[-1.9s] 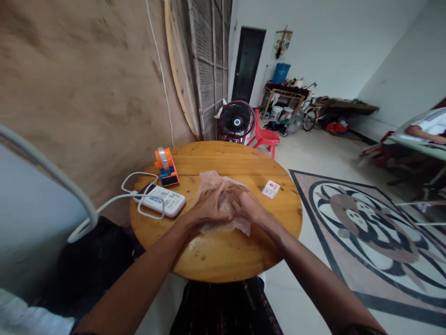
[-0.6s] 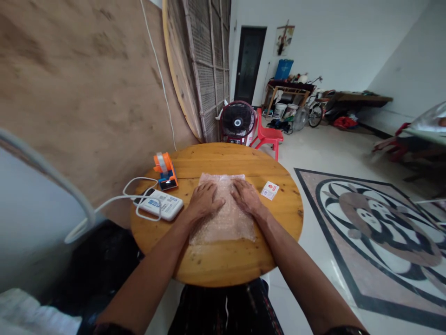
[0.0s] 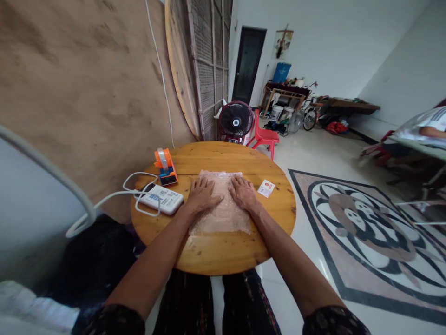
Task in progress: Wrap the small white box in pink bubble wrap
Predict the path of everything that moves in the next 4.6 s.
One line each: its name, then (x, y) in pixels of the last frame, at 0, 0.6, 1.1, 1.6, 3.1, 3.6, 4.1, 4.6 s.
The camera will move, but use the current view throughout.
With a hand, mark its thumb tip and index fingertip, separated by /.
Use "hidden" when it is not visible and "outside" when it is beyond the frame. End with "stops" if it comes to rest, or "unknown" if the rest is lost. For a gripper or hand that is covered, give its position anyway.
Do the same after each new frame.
left hand: (221, 197)/(214, 183) (218, 191)/(211, 181) (222, 197)/(222, 187) (225, 202)/(223, 186) (221, 194)/(218, 182) (221, 193)/(218, 182) (222, 199)/(215, 182) (220, 196)/(218, 184)

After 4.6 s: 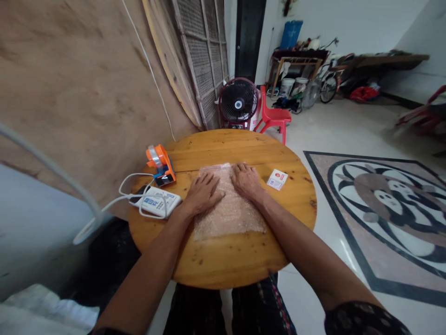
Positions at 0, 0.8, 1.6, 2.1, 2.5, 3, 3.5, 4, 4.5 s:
left hand: (223, 194)/(220, 180) (223, 199)/(218, 178) (225, 196)/(226, 183) (223, 199)/(219, 181) (229, 204)/(224, 182) (229, 212)/(223, 182) (228, 209)/(223, 181) (229, 209)/(224, 182) (232, 212)/(229, 187)
right hand: (232, 174)/(234, 168) (222, 184)/(222, 177) (229, 179)/(234, 169) (231, 178)/(234, 169) (231, 178)/(234, 169) (234, 178)/(236, 169) (219, 188)/(222, 174) (227, 181)/(231, 170) (233, 179)/(233, 170)

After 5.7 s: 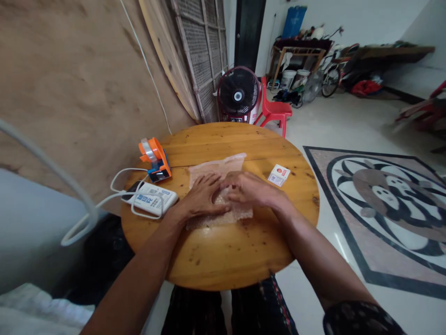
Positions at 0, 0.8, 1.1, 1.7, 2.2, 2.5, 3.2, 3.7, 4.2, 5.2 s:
small white box: (279, 175) (279, 175) (279, 175) (277, 177) (275, 179) (233, 235) (230, 176) (224, 180) (217, 182) (218, 185)
left hand: (229, 210)/(227, 181) (228, 209)/(226, 181) (228, 210)/(225, 182) (227, 210)/(225, 185) (227, 210)/(220, 195) (229, 211)/(222, 183) (227, 211)/(220, 168) (227, 211)/(219, 167) (213, 196)/(218, 165) (218, 192)/(220, 181)
right hand: (233, 193)/(224, 190) (243, 183)/(237, 167) (241, 177)/(243, 177) (254, 172)/(253, 163) (275, 182)/(276, 168) (240, 241)/(218, 219) (230, 180)/(225, 164) (224, 187)/(218, 170) (221, 191)/(215, 169) (223, 190)/(218, 175)

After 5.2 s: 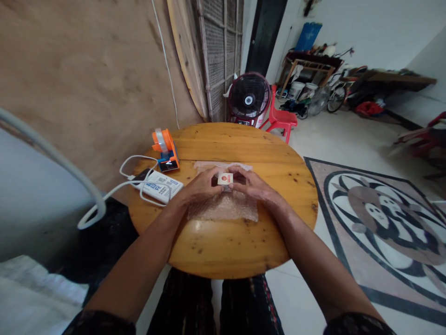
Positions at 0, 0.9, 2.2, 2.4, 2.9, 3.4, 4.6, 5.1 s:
pink bubble wrap sheet: (223, 193) (222, 193) (227, 186) (229, 183) (231, 177) (228, 179) stops
left hand: (224, 188)/(227, 178) (224, 188)/(232, 177) (216, 213)/(218, 211) (218, 197)/(222, 198) (223, 178)/(222, 178) (225, 178)/(221, 181) (225, 178)/(222, 175) (224, 177)/(221, 174)
right hand: (230, 186)/(226, 172) (233, 182)/(233, 174) (237, 171)/(231, 159) (238, 169)/(233, 157) (243, 172)/(234, 161) (235, 177)/(237, 178) (230, 178)/(232, 174) (231, 179)/(224, 177)

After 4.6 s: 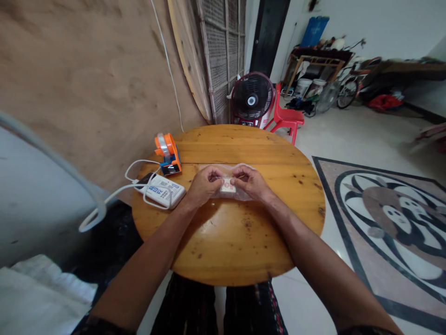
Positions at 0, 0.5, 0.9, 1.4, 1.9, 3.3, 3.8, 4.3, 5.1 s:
pink bubble wrap sheet: (227, 183) (227, 183) (225, 182) (225, 181) (224, 180) (230, 177) (231, 176) stops
left hand: (224, 181)/(222, 178) (223, 180)/(221, 177) (214, 179)/(213, 181) (207, 208)/(195, 191) (214, 182)/(208, 188) (221, 181)/(221, 183) (225, 183)/(225, 185) (225, 190)/(232, 193) (223, 187)/(228, 189)
right hand: (230, 181)/(233, 177) (231, 182)/(224, 180) (231, 182)/(224, 180) (229, 181)/(226, 180) (228, 182)/(226, 180) (229, 181)/(225, 180) (227, 181)/(225, 184) (229, 182)/(223, 182) (230, 182)/(226, 176)

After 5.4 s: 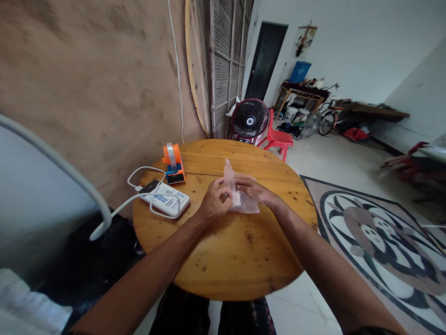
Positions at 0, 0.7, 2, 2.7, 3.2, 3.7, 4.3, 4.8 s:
pink bubble wrap sheet: (238, 190) (241, 191) (239, 191) (231, 190) stops
right hand: (234, 187)/(232, 187) (237, 179)/(232, 171) (245, 196)/(250, 190) (235, 191)/(238, 196) (236, 201)/(229, 200) (232, 202)/(231, 199) (233, 203)/(232, 199) (239, 194)/(233, 186)

